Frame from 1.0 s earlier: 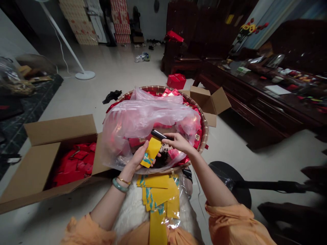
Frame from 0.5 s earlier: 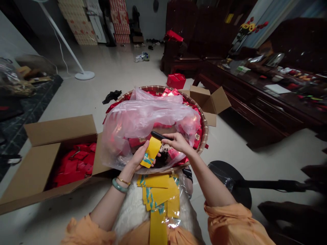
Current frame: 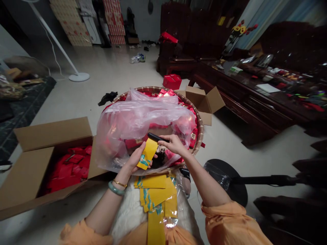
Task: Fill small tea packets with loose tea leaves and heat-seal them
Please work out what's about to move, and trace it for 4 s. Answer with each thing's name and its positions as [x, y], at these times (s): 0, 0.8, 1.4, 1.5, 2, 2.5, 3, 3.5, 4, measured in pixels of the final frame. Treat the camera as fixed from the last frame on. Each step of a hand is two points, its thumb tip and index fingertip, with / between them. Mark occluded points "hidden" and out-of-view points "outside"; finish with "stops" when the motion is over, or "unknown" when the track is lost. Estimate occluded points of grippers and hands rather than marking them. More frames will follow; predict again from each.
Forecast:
yellow tea packet: [148, 154] [146, 151] [146, 165] [147, 166] [212, 70] hidden hidden hidden hidden
black handheld heat sealer: [159, 139] [169, 144] [171, 148] [171, 148] [172, 151] stops
yellow tea packet: [151, 182] [151, 182] [151, 182] [151, 182] [151, 182] [151, 182] [152, 184] [156, 180] [151, 159]
left hand: [146, 142]/[155, 151] [144, 142]/[153, 150] [155, 147]/[154, 149] [155, 147]/[154, 149] [148, 141]/[148, 137] [149, 175]/[148, 177] [151, 184]/[156, 179] [155, 180]/[156, 182] [149, 155]/[150, 144]
right hand: [158, 143]/[156, 138] [167, 146]/[168, 139] [154, 152]/[153, 151] [154, 154]/[155, 154] [209, 95]/[208, 96] [165, 195]/[164, 188] [163, 186]/[163, 186] [165, 174]/[163, 173] [162, 151]/[159, 141]

